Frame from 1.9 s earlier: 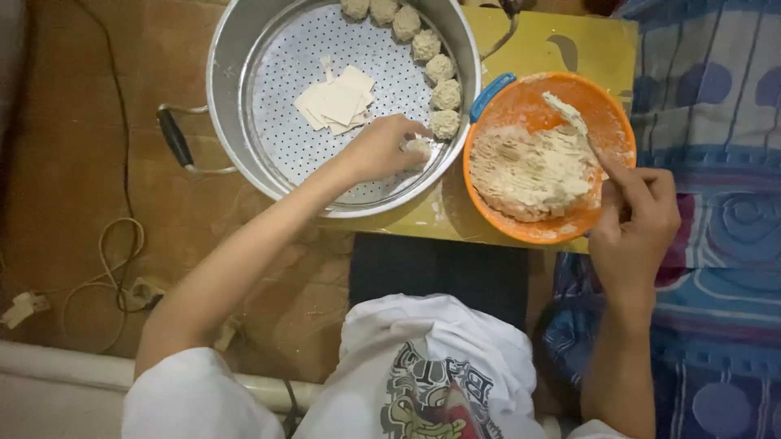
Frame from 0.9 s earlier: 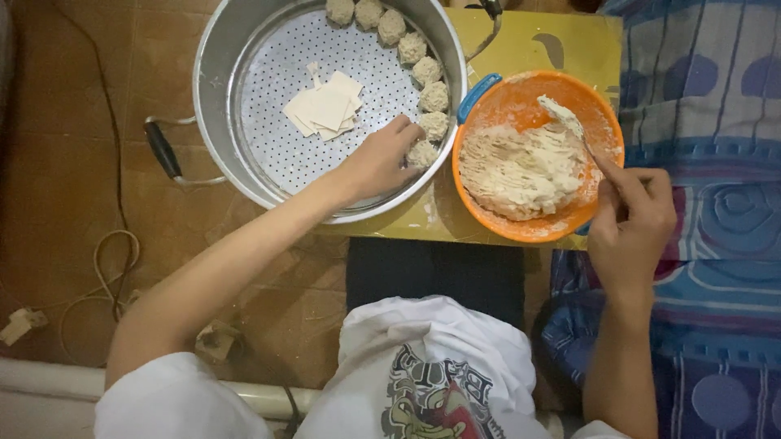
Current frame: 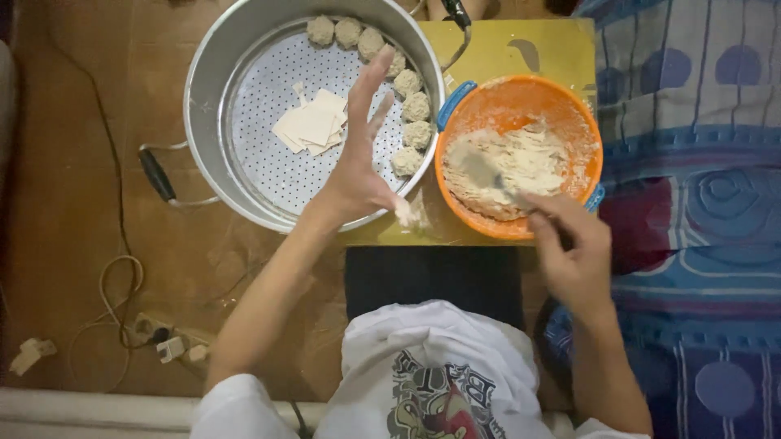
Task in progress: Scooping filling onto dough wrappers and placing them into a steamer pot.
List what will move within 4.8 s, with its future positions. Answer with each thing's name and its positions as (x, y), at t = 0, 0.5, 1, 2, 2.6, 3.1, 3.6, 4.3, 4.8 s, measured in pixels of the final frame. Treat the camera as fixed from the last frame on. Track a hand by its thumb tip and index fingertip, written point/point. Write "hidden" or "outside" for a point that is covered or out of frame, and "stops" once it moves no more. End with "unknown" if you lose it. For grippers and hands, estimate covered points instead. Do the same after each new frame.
metal fork: (503, 188) (466, 218) (465, 212) (475, 218) (521, 181) (521, 180) (523, 178) (470, 184) (476, 184)
square dough wrapper: (314, 123) (314, 123) (314, 123) hidden (316, 124) (316, 120) (335, 120) (432, 154) (432, 157)
left hand: (406, 227)/(381, 69) (412, 228)/(413, 67) (420, 214)/(411, 56) (423, 125)/(382, 36) (319, 152)/(308, 125) (308, 138)/(313, 129) (307, 126)/(325, 108) (406, 149)/(420, 133) (411, 154)/(424, 128)
right hand: (534, 222)/(524, 200) (509, 249)/(490, 226) (522, 259)/(491, 223) (507, 242)/(490, 222) (548, 215)/(539, 191) (547, 212)/(539, 188) (547, 204)/(535, 183) (505, 210)/(484, 194) (518, 213)/(492, 198)

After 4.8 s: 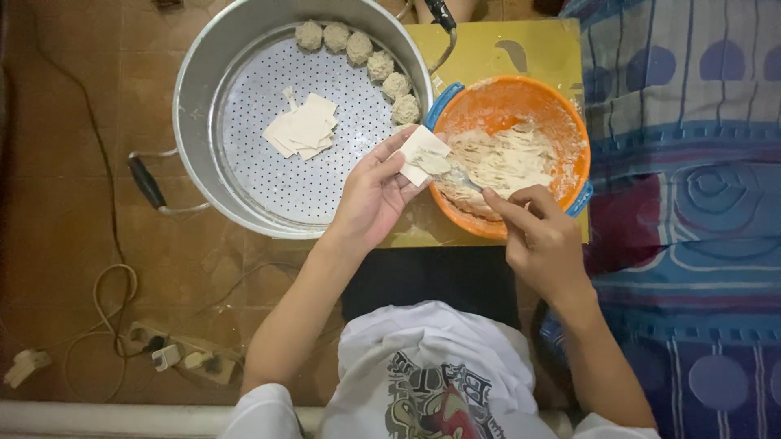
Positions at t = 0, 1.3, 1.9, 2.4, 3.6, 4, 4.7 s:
metal fork: (467, 182) (464, 180) (495, 179) (469, 196) (594, 186) (583, 179) (567, 181)
square dough wrapper: (422, 155) (417, 150) (407, 145) stops
left hand: (401, 153)/(414, 126) (390, 171)/(398, 123) (389, 143)/(393, 123) (383, 155)/(382, 130) (389, 155)/(386, 116) (392, 157)/(389, 115) (396, 157)/(392, 116)
right hand: (510, 209)/(484, 195) (507, 204)/(485, 191) (540, 201)/(514, 188) (512, 222)/(484, 206) (630, 195)/(634, 187) (616, 183)/(622, 173) (601, 188)/(609, 177)

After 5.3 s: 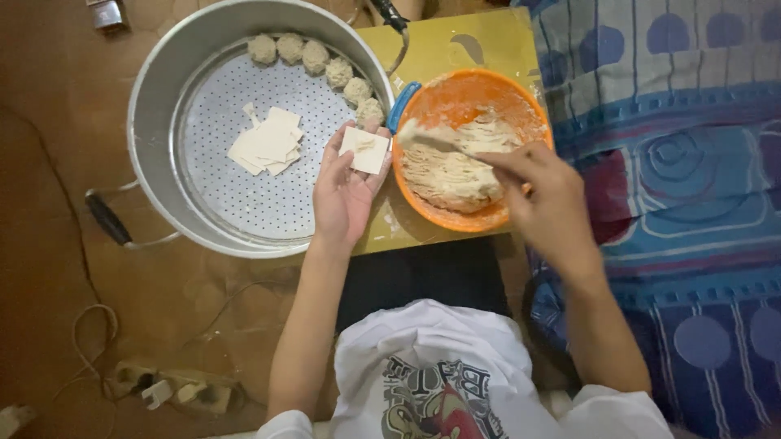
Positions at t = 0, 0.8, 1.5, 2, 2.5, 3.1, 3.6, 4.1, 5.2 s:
metal fork: (456, 149) (418, 176) (423, 167) (439, 163) (439, 169) (434, 162) (442, 145) (423, 164) (447, 153)
square dough wrapper: (364, 150) (358, 150) (363, 152) (370, 155) (369, 156) (364, 135) (380, 153) (377, 138) (391, 134)
left hand: (349, 154)/(347, 121) (342, 157)/(345, 125) (346, 154)/(351, 123) (355, 156)/(362, 128) (354, 155)/(359, 123) (349, 162)/(343, 135) (362, 149)/(373, 138) (362, 142)/(363, 120) (364, 131)/(377, 113)
right hand: (495, 175)/(477, 162) (462, 204)/(432, 182) (471, 194)/(438, 171) (488, 181)/(452, 165) (493, 187)/(454, 173) (484, 192)/(449, 171) (512, 165)/(469, 144) (465, 199)/(437, 174) (504, 181)/(461, 161)

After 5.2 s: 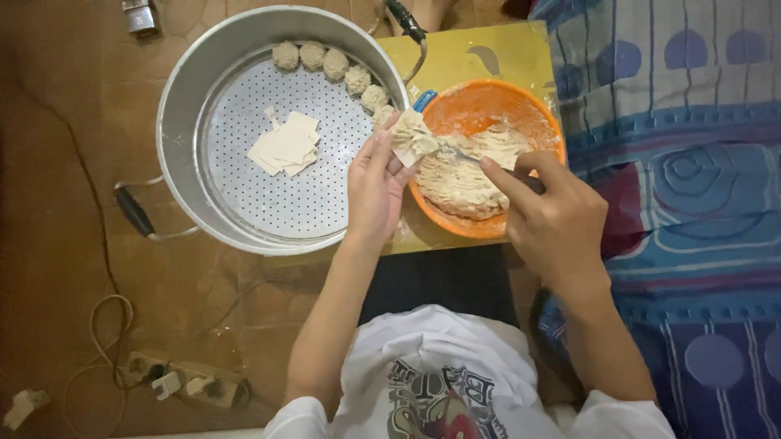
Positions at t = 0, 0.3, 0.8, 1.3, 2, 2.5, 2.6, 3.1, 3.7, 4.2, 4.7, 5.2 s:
metal fork: (466, 156) (462, 162) (449, 159) (451, 153) (455, 159) (455, 158) (455, 158) (500, 160) (511, 172) (492, 165) (434, 171) (439, 177)
square dough wrapper: (410, 137) (400, 138) (394, 133) (393, 136) (391, 140) (388, 137) (389, 137) (365, 144) (375, 153) stops
left hand: (384, 133)/(398, 116) (372, 128)/(385, 114) (364, 133)/(371, 113) (361, 136)/(368, 114) (357, 136)/(365, 116) (348, 147)/(359, 111) (354, 145)/(366, 109) (352, 142)/(350, 112) (360, 151)/(366, 116) (368, 150)/(363, 113) (363, 154)/(364, 115) (360, 152)/(360, 117)
right hand: (521, 186)/(480, 164) (509, 186)/(477, 168) (486, 189)/(463, 170) (488, 183)/(463, 164) (495, 184)/(472, 168) (496, 183)/(474, 168) (499, 180)/(472, 166) (538, 181)/(533, 159) (535, 168)/(534, 172) (506, 170)/(505, 170) (476, 192)/(442, 172) (479, 201)/(450, 179)

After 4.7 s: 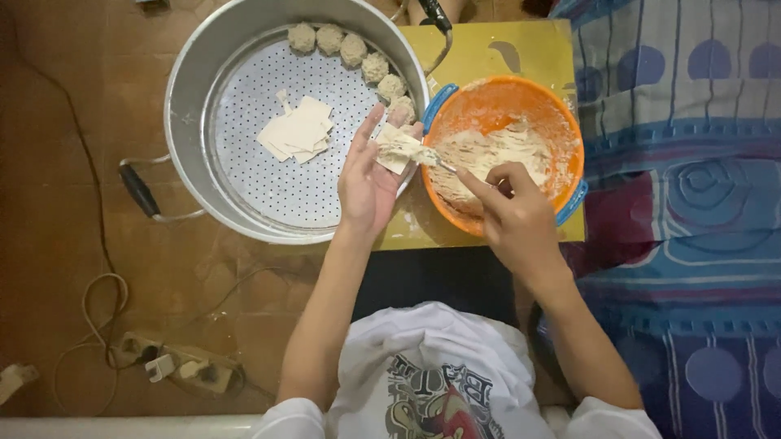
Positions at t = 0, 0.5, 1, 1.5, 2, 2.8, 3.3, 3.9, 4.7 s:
metal fork: (449, 167) (453, 174) (448, 181) (457, 159) (446, 165) (528, 154) (550, 171) (517, 154) (458, 170)
left hand: (376, 146)/(379, 106) (373, 144)/(375, 108) (367, 143)/(358, 105) (378, 147)/(378, 116) (370, 138)/(362, 105) (375, 143)/(379, 110) (383, 141)/(379, 106) (379, 137)/(384, 107) (375, 141)/(381, 112)
right hand: (490, 191)/(457, 169) (491, 200)/(464, 177) (487, 204)/(457, 184) (502, 185)/(475, 167) (487, 192)/(455, 168) (566, 174)/(558, 158) (573, 170)/(579, 165) (539, 175)/(535, 163) (493, 197)/(472, 177)

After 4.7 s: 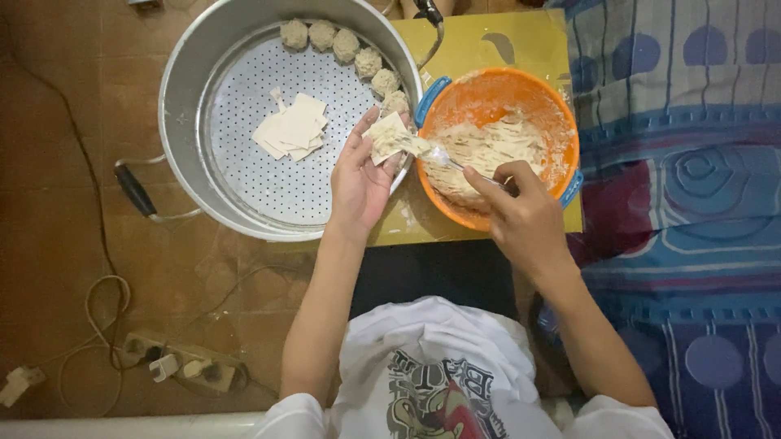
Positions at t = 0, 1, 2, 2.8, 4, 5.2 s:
metal fork: (453, 163) (473, 152) (457, 159) (450, 168) (537, 204) (521, 192)
left hand: (369, 137)/(375, 107) (371, 138)/(372, 105) (374, 138)/(369, 101) (371, 143)/(375, 102) (374, 133)/(372, 105) (392, 157)/(380, 104)
right hand: (489, 190)/(467, 171) (513, 177)/(487, 158) (497, 182)/(473, 165) (489, 188)/(464, 173) (571, 211)/(565, 198) (542, 195)/(546, 181)

